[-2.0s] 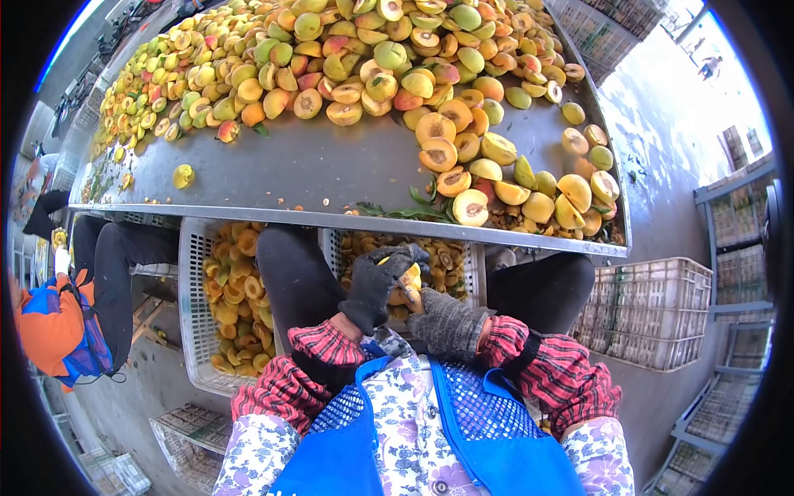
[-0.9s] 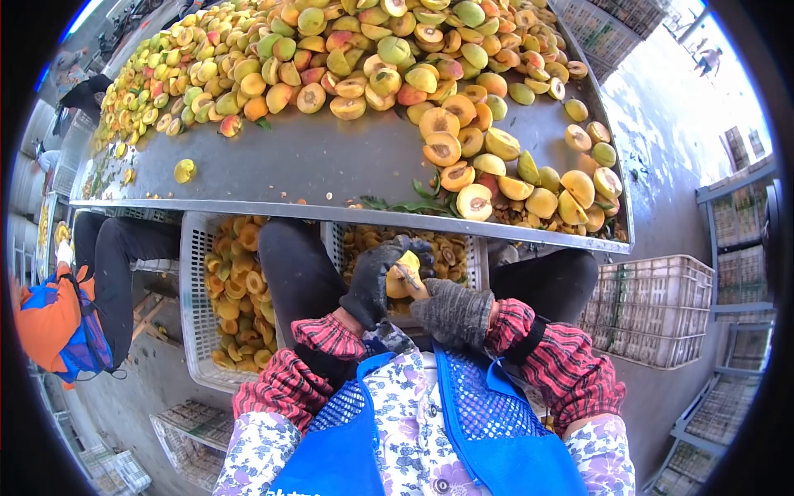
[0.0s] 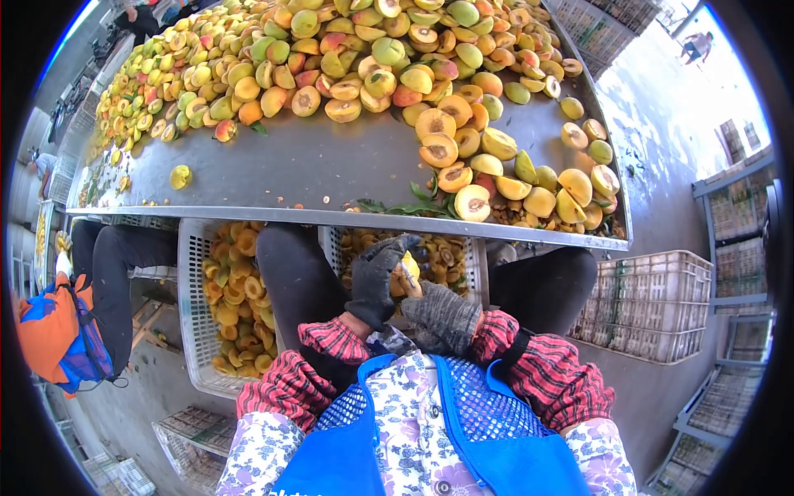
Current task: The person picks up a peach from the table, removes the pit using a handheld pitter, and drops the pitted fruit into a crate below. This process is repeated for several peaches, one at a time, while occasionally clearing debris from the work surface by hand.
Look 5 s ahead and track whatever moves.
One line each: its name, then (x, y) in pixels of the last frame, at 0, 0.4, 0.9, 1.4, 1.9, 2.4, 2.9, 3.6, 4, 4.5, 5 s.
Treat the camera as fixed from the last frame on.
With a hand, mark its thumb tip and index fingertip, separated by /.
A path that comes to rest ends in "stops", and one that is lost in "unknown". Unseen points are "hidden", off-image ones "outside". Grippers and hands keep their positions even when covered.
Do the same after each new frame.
wooden-handled peach pitter: (409, 283) (405, 282) (399, 280) (396, 281) (401, 280) (401, 267) hidden hidden (450, 210) (461, 221) (443, 223)
yellow peach half: (404, 272) (401, 268) (397, 266) (394, 269) (392, 270) (386, 268) (215, 280) hidden hidden hidden hidden
yellow peach half: (342, 109) (342, 109) (342, 109) (342, 109) (342, 109) (342, 109) (342, 109) (356, 112) (402, 197) (429, 221) (407, 234)
left hand: (408, 263)/(412, 244) (396, 253)/(402, 239) (382, 247)/(389, 242) (391, 260)/(389, 241) (392, 267)/(394, 247) (374, 247)/(389, 249) (202, 252)/(202, 247) (358, 107)/(355, 109) (405, 193)/(407, 183) (410, 251)/(409, 206) (406, 231)/(411, 206)
right hand: (402, 325)/(408, 315) (398, 321)/(401, 306) (395, 317)/(397, 317) (392, 318)/(395, 314) (406, 321)/(411, 313) (401, 292)/(406, 275) (440, 317)/(433, 310) (429, 301)/(428, 293) (439, 241)/(437, 232) (442, 260)/(440, 252) (428, 250)/(426, 235)

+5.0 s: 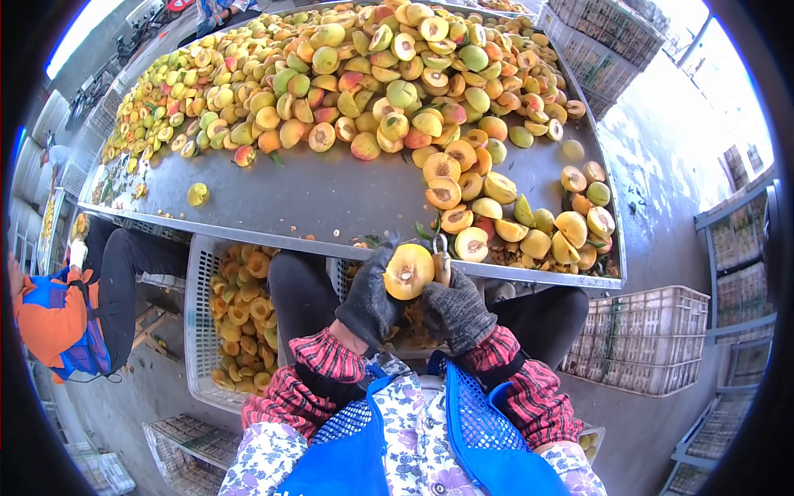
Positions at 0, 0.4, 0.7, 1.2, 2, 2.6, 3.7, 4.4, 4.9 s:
wooden-handled peach pitter: (442, 263) (423, 290) (419, 291) (419, 291) (411, 311) (403, 314) hidden (427, 329) (452, 291)
yellow peach half: (408, 272) (401, 273) (402, 277) (407, 279) (405, 289) (408, 295) hidden hidden hidden
red-blushed peach half: (365, 146) (365, 146) (365, 146) (365, 146) (365, 146) (365, 146) (363, 134) (399, 159) (384, 213)
left hand: (408, 268)/(413, 246) (387, 250)/(409, 246) (411, 277)/(407, 249) (406, 272)/(405, 251) (407, 281)/(408, 268) (397, 275)/(412, 271) (371, 143)/(355, 124) (408, 173)/(385, 153) (362, 188)/(401, 193)
right hand: (427, 286)/(426, 273) (420, 315)/(430, 298) (414, 315)/(427, 302) (412, 316)/(427, 301) (411, 334)/(419, 322) (411, 355)/(403, 344) (424, 341)/(427, 332) (416, 330)/(427, 333) (446, 318)/(451, 306)

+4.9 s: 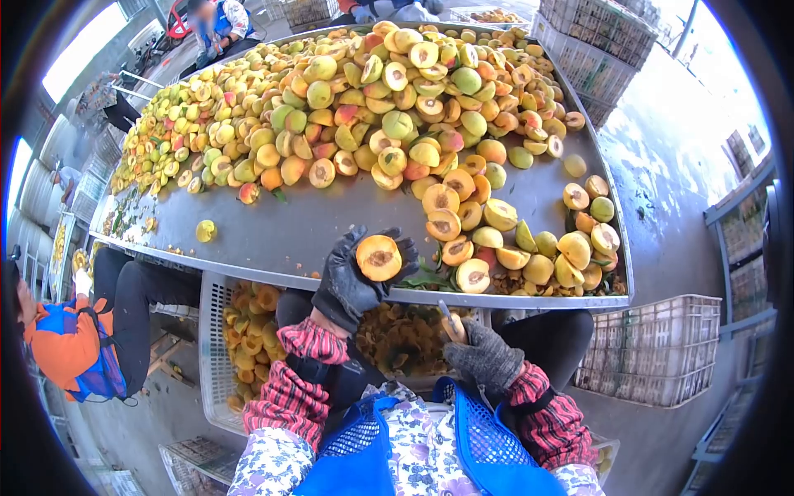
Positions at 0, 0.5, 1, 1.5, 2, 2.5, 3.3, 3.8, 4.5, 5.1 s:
wooden-handled peach pitter: (452, 325) (433, 322) (428, 320) (420, 331) (412, 330) (411, 338) (418, 335) (424, 345) (442, 320) (423, 321)
red-blushed peach half: (378, 258) (406, 310) (410, 316) (403, 322) (400, 321) (399, 326) (307, 318) hidden hidden hidden
orange-yellow peach half: (321, 174) (321, 174) (321, 174) (321, 174) (321, 174) (321, 174) (321, 174) (321, 174) (367, 230) (394, 311)
left hand: (358, 231)/(397, 232) (395, 281)/(427, 275) (398, 285)/(426, 280) (415, 312)/(424, 295) (395, 296)/(412, 290) (404, 312)/(417, 305) (295, 296)/(311, 286) (306, 175)/(293, 167) (368, 231)/(380, 213) (400, 300)/(412, 285)
right hand: (446, 352)/(452, 339) (424, 348)/(437, 333) (420, 348)/(434, 330) (419, 356)/(426, 336) (407, 357)/(418, 340) (410, 373)/(409, 362) (412, 363)/(413, 360) (423, 366)/(430, 357) (433, 343)/(435, 330) (414, 346)/(426, 334)

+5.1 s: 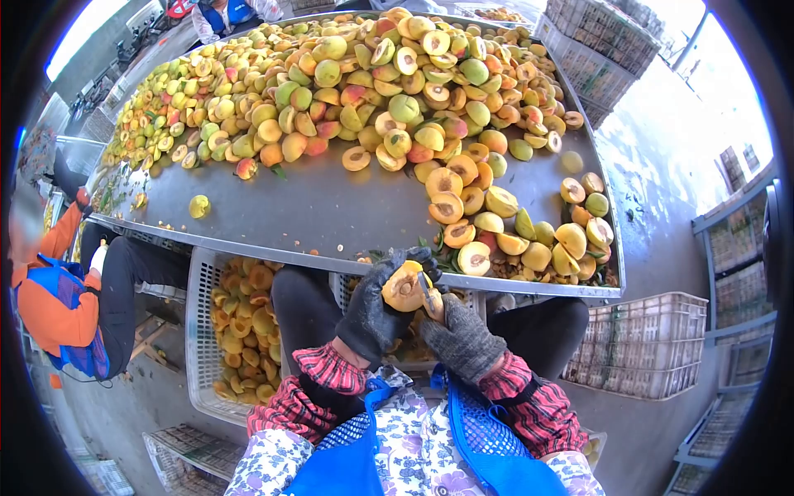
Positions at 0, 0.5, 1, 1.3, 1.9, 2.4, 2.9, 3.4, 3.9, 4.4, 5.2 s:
wooden-handled peach pitter: (431, 299) (427, 298) (417, 308) (412, 308) (406, 317) (399, 320) (393, 319) (423, 316) (430, 314) (437, 312) (424, 297)
orange-yellow peach half: (404, 286) (413, 291) (403, 296) (400, 300) (398, 307) (393, 308) (392, 301) (289, 291) hidden hidden hidden
orange peach half: (356, 159) (356, 159) (356, 159) (356, 159) (356, 159) (356, 159) (356, 159) (356, 159) (356, 159) (358, 181) (410, 287)
left hand: (411, 276)/(422, 262) (402, 273)/(418, 261) (391, 277)/(406, 269) (401, 287)/(403, 275) (402, 301)/(405, 289) (397, 310)/(395, 295) (381, 278)/(402, 276) (270, 274)/(283, 262) (333, 157)/(323, 152) (359, 164)/(379, 163) (394, 257)/(419, 250)
right hand: (422, 323)/(433, 312) (417, 326)/(428, 309) (408, 334)/(421, 314) (409, 337)/(417, 315) (404, 343)/(412, 329) (396, 347)/(398, 337) (393, 346)/(392, 349) (419, 337)/(416, 340) (422, 334)/(425, 333) (432, 331)/(431, 320) (420, 323)/(431, 308)

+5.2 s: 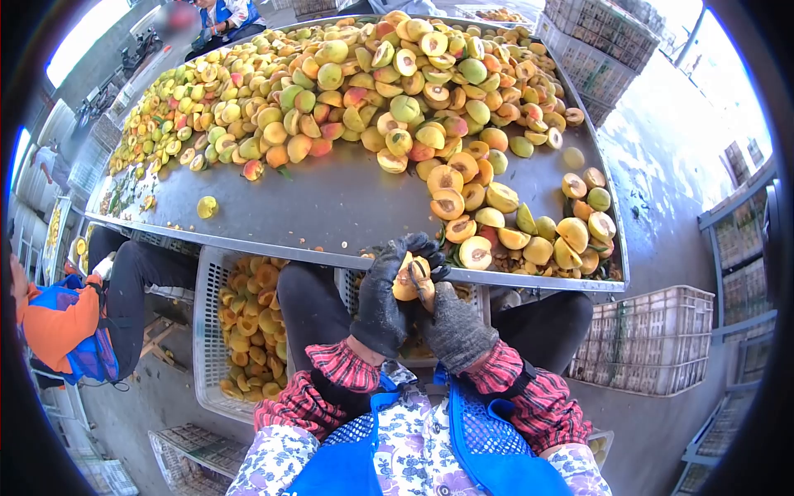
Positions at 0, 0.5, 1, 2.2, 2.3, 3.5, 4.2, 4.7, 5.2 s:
wooden-handled peach pitter: (424, 289) (420, 297) (417, 312) (447, 331) (457, 324) (461, 256) (424, 293) (433, 301) (417, 297)
orange peach half: (409, 278) (412, 286) (413, 297) hidden hidden hidden hidden hidden hidden
orange-yellow peach half: (447, 203) (447, 203) (447, 203) (453, 204) (455, 205) (428, 265) (406, 282) (410, 286) (409, 292)
left hand: (394, 248)/(418, 241) (401, 260)/(423, 253) (418, 288)/(425, 277) (458, 202)/(461, 182) (457, 203)/(459, 183) (449, 271)/(451, 255) (396, 267)/(404, 256) (399, 270)/(423, 250) (399, 271)/(412, 257)
right hand: (420, 315)/(432, 300) (419, 324)/(428, 306) (413, 341)/(409, 331) (443, 338)/(441, 340) (452, 335)/(449, 336) (440, 274)/(445, 269) (410, 312)/(417, 303) (421, 324)/(433, 313) (404, 320)/(421, 309)

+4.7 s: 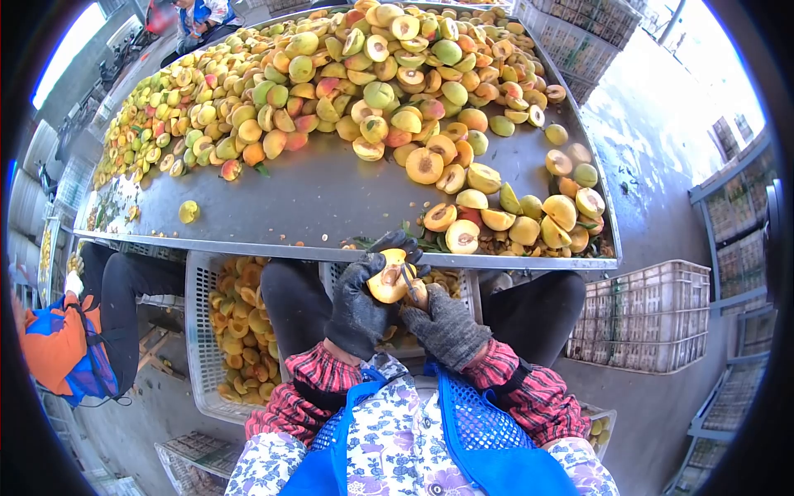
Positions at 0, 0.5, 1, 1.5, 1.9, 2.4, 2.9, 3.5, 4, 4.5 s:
wooden-handled peach pitter: (416, 289) (400, 286) (397, 294) (393, 290) (390, 295) (386, 300) (387, 307) (391, 318) (393, 325) (391, 325)
orange-yellow peach half: (391, 275) (391, 281) (387, 288) (388, 286) (386, 291) (384, 295) (378, 303) (383, 305) (389, 311) (389, 310)
left hand: (376, 259)/(400, 237) (379, 261)/(391, 245) (384, 270)/(397, 261) (375, 268)/(386, 254) (383, 282)/(388, 264) (373, 280)/(378, 267) (382, 292)/(390, 277) (386, 287)/(391, 281) (392, 295)/(401, 293) (391, 294)/(400, 292)
right hand: (405, 314)/(417, 302) (388, 310)/(406, 298) (393, 322)/(406, 304) (385, 315)/(401, 303) (384, 324)/(401, 309) (378, 329)/(393, 314) (393, 345)/(392, 335) (391, 347)/(389, 347) (391, 356)/(392, 353) (387, 357)/(392, 357)

